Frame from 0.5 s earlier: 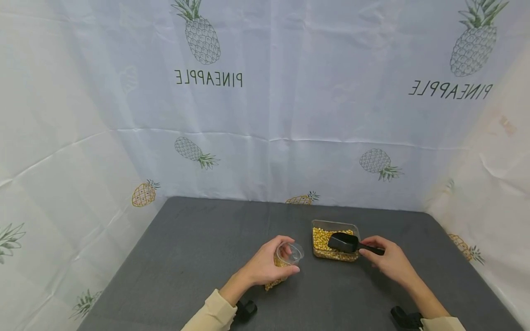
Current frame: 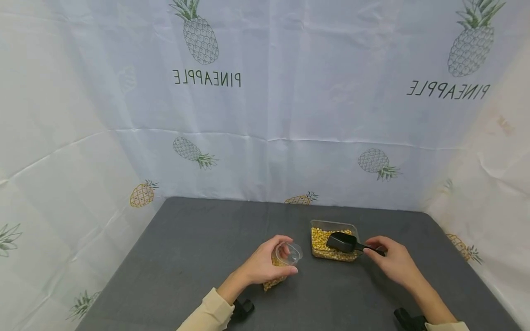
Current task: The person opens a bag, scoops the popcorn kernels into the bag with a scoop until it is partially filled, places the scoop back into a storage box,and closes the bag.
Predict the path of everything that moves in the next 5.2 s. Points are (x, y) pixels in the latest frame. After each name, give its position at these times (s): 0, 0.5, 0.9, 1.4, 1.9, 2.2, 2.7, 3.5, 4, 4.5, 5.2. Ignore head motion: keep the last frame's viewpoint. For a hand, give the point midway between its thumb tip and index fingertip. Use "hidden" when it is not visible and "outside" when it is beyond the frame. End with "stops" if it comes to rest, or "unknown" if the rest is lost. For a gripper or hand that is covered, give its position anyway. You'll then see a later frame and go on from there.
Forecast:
clear zip bag of popcorn kernels: (281, 265) (280, 267) (279, 266) (278, 266) (278, 267) (277, 267) (278, 266) (284, 261) (286, 261) (288, 259) (291, 260)
left hand: (295, 257) (289, 247) (284, 244) (284, 244) (288, 247) (286, 246) (283, 245) (282, 240) (283, 242) (280, 241) (279, 243)
right hand: (367, 250) (369, 249) (360, 251) (341, 254) (330, 259) (327, 260) (320, 261) (307, 261) (305, 260) (307, 253) (309, 250)

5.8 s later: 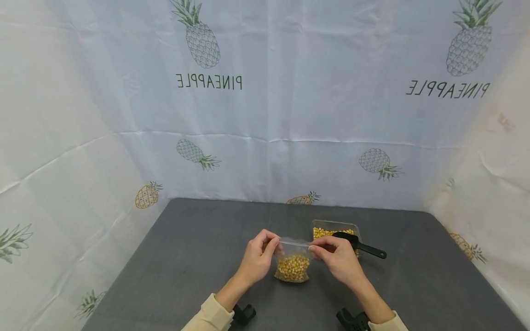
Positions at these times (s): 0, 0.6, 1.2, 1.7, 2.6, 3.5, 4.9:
left hand: (279, 245) (281, 249) (284, 252) (283, 252) (283, 251) (286, 251) (290, 253)

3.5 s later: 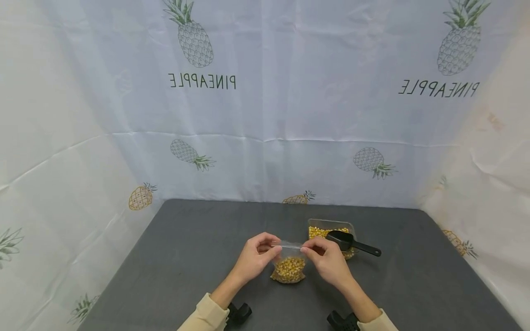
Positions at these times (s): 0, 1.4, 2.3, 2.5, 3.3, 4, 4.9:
left hand: (281, 250) (286, 253) (286, 251) (289, 251) (297, 252) (295, 251) (293, 253)

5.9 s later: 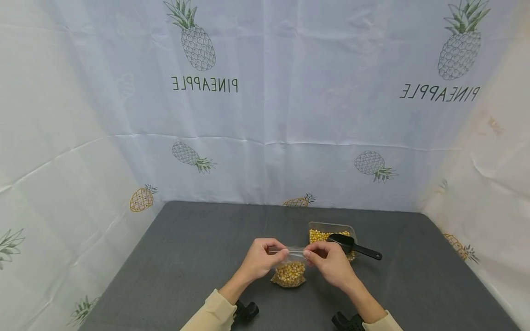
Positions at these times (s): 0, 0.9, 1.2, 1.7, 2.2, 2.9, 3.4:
left hand: (289, 255) (281, 254) (279, 254) (277, 252) (277, 254) (278, 258) (279, 252)

